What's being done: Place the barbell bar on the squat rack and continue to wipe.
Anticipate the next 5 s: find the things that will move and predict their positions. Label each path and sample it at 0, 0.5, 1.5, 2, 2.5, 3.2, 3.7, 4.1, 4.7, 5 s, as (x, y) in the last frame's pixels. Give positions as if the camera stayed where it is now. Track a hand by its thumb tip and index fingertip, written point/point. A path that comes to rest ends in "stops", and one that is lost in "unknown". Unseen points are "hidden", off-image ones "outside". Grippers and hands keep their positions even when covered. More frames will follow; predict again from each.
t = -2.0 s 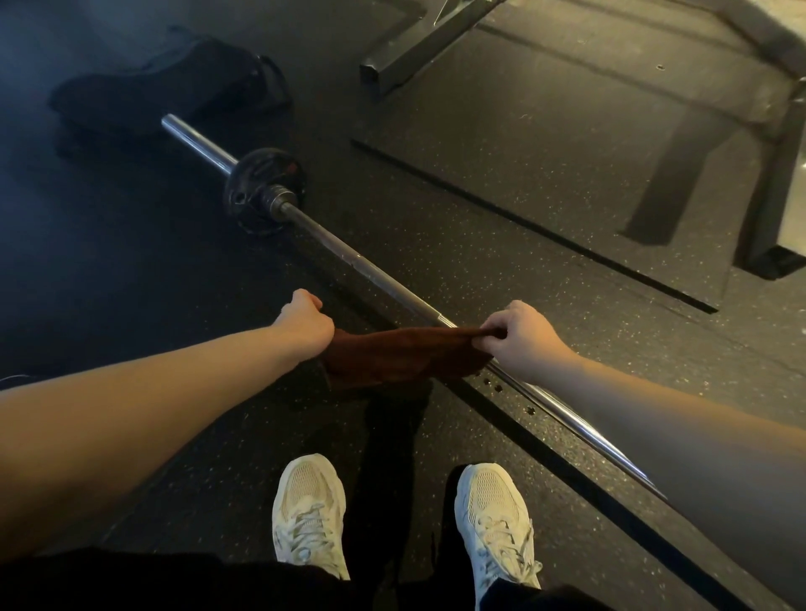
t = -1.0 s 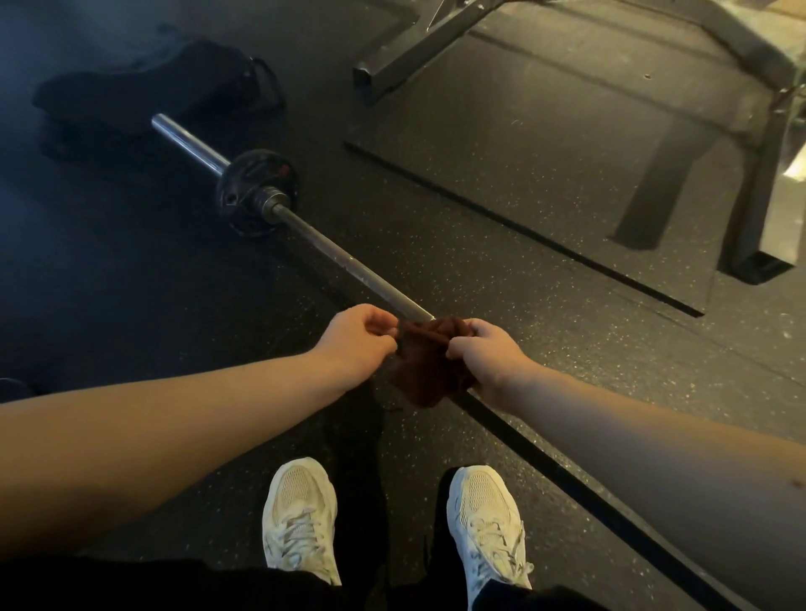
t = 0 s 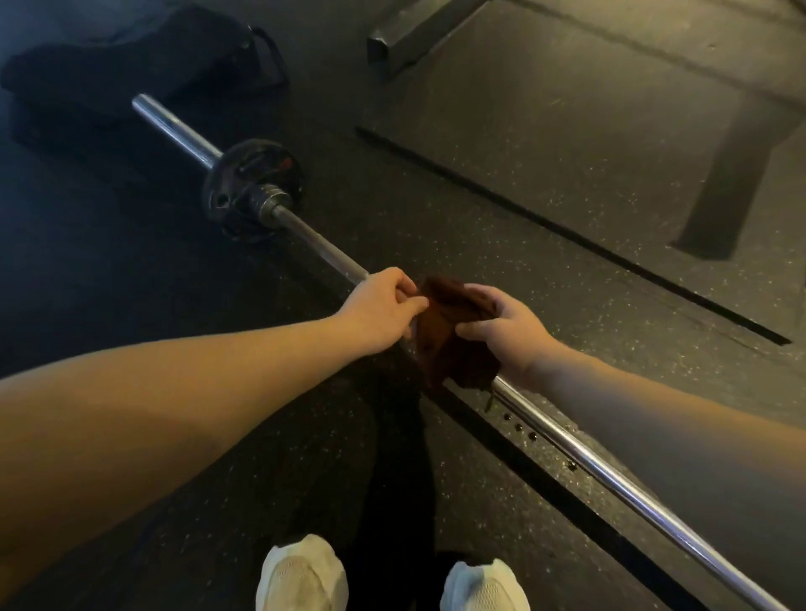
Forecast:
dark reddish-brown cloth: (451, 334) (467, 296) (472, 326) (451, 339) (450, 349) (454, 357) (447, 364) (450, 363) (426, 337) (428, 340)
left hand: (422, 302)/(421, 289) (395, 282)/(405, 268) (393, 304)/(405, 292) (381, 295)/(396, 290) (384, 312)/(405, 291) (385, 308)/(401, 297) (381, 305)/(396, 298) (385, 303)/(402, 290) (389, 298)/(404, 289) (384, 296)/(396, 288)
right hand: (463, 331)/(458, 294) (465, 270)/(452, 263) (472, 310)/(486, 296) (449, 340)/(462, 328) (444, 353)/(471, 336) (452, 356)/(486, 348) (445, 357)/(474, 351) (446, 360)/(472, 352) (415, 350)/(441, 334) (412, 346)/(442, 334)

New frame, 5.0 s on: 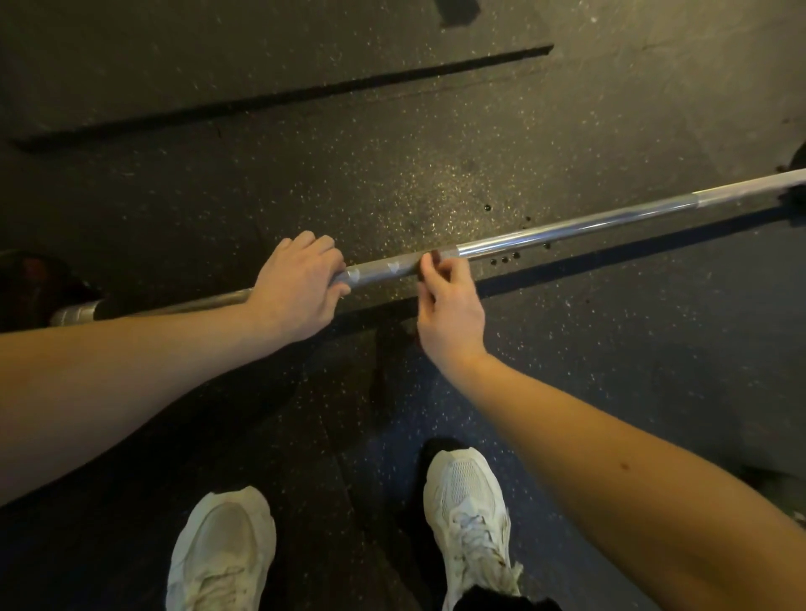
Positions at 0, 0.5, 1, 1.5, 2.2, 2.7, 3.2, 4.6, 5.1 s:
dark reddish-brown cloth: (427, 271) (439, 260) (459, 261) (424, 272) (468, 257) (432, 259) (421, 260) (374, 273) (410, 268)
left hand: (349, 280)/(346, 263) (350, 282)/(346, 263) (353, 278)/(348, 259) (349, 278)/(345, 259) (359, 284)/(345, 259) (341, 291)/(327, 263) (329, 288)/(324, 263) (321, 291)/(309, 272) (322, 291)/(310, 272)
right hand: (424, 289)/(429, 255) (442, 259)/(439, 249) (453, 257)/(448, 247) (418, 275)/(416, 269) (467, 253)/(459, 245) (436, 256)/(429, 249) (419, 256)/(410, 252) (372, 271)/(369, 265) (399, 258)/(397, 255)

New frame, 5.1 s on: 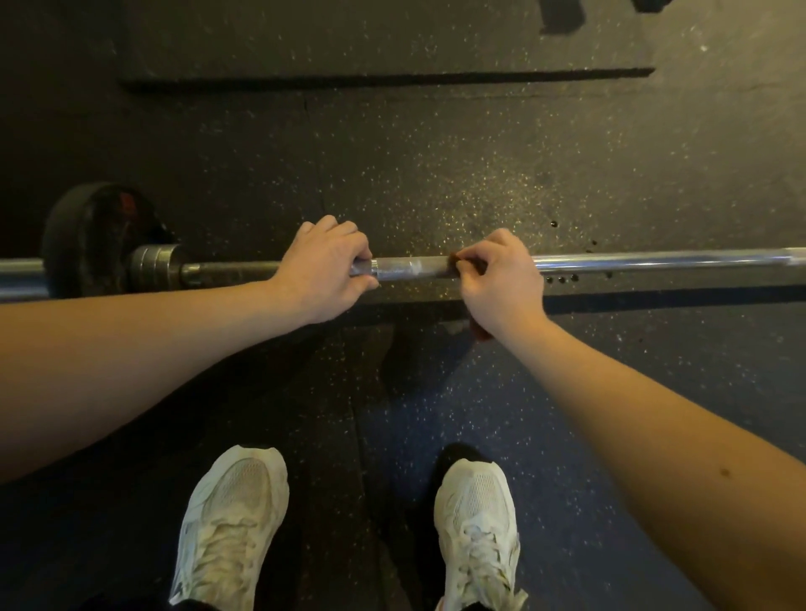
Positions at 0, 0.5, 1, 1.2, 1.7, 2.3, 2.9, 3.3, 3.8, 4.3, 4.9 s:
dark reddish-brown cloth: (471, 270) (484, 264) (473, 268) (442, 277) (432, 316) (473, 285) (447, 265) (428, 267) (437, 274) (445, 273) (443, 270)
right hand: (463, 257)/(460, 254) (481, 254)/(473, 249) (465, 261)/(464, 260) (437, 273)/(437, 268) (443, 283)/(447, 281) (472, 264)/(475, 253) (447, 260)/(440, 253) (430, 267)/(426, 262) (429, 272)/(431, 268) (434, 271)/(436, 269) (430, 263)/(432, 258)

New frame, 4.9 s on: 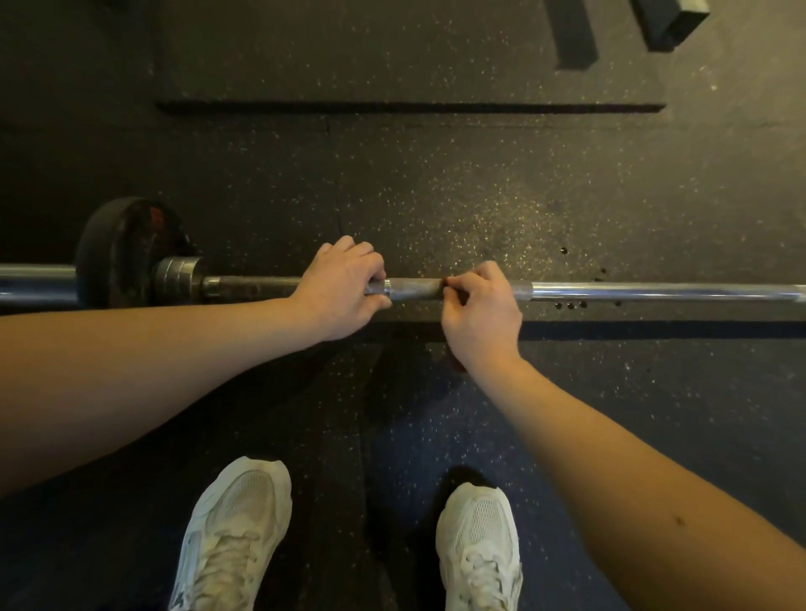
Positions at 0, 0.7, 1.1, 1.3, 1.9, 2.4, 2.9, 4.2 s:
dark reddish-brown cloth: (455, 294) (409, 290) (428, 291) (401, 290) (429, 289) (421, 287) (414, 280) (444, 300)
left hand: (392, 294)/(387, 275) (389, 291)/(388, 271) (378, 288)/(371, 274) stops
right hand: (443, 286)/(444, 281) (405, 283)/(404, 282) (416, 283)/(417, 279) (399, 287)/(399, 284) (425, 281)/(424, 277) (419, 281)/(417, 281) (411, 273)/(409, 271) (438, 292)/(438, 293)

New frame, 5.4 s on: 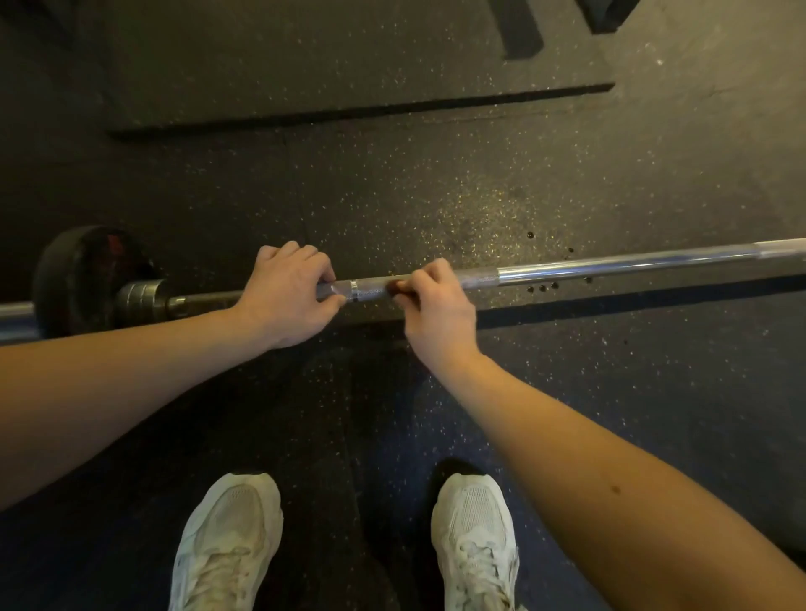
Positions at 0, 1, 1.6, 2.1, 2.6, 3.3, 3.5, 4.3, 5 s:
dark reddish-brown cloth: (402, 291) (408, 332) (411, 330) (403, 346) (421, 306) (337, 301) (353, 318) (380, 318) (321, 288)
left hand: (347, 291)/(336, 276) (375, 285)/(369, 272) (374, 285)/(368, 273) (374, 285)/(369, 272) (334, 292)/(332, 270) (297, 295)/(294, 276) (279, 308)/(281, 281) (248, 302)/(247, 263) (270, 302)/(262, 281)
right hand: (403, 295)/(408, 289) (457, 287)/(458, 293) (459, 281)/(463, 288) (438, 294)/(441, 297) (424, 284)/(428, 258) (341, 293)/(332, 268) (353, 290)/(337, 259) (357, 278)/(340, 271) (326, 290)/(323, 284)

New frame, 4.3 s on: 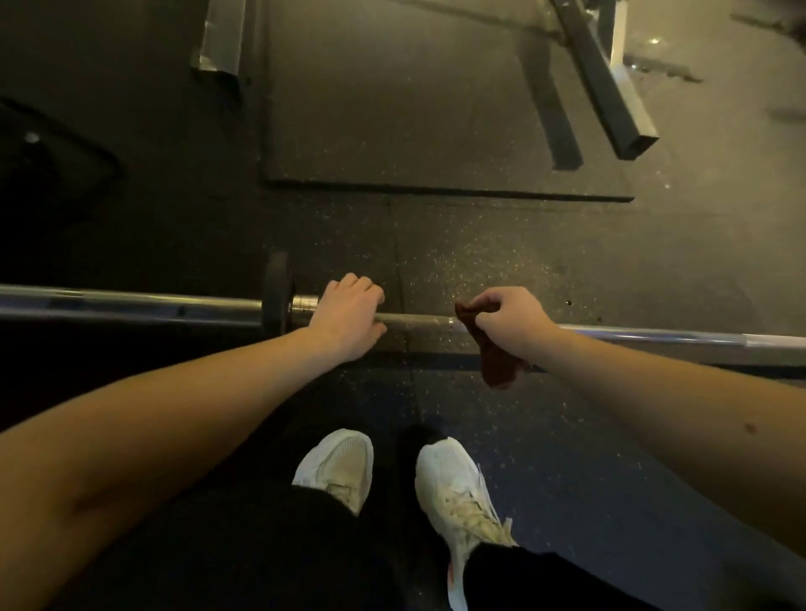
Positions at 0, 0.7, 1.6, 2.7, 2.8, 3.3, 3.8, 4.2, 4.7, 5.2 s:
dark reddish-brown cloth: (491, 346) (429, 320) (430, 322) (443, 327) (446, 324) (452, 357) (450, 329) (454, 327) (453, 328) (414, 322)
left hand: (386, 322)/(385, 294) (392, 324)/(386, 308) stops
right hand: (478, 316)/(464, 309) (434, 322)/(430, 317) (435, 325)/(434, 323) (439, 325)/(438, 321) (442, 322)/(443, 319) (436, 307)/(437, 309) (443, 323)/(444, 320) (449, 325)/(449, 322) (449, 329)/(451, 324) (412, 321)/(413, 317)

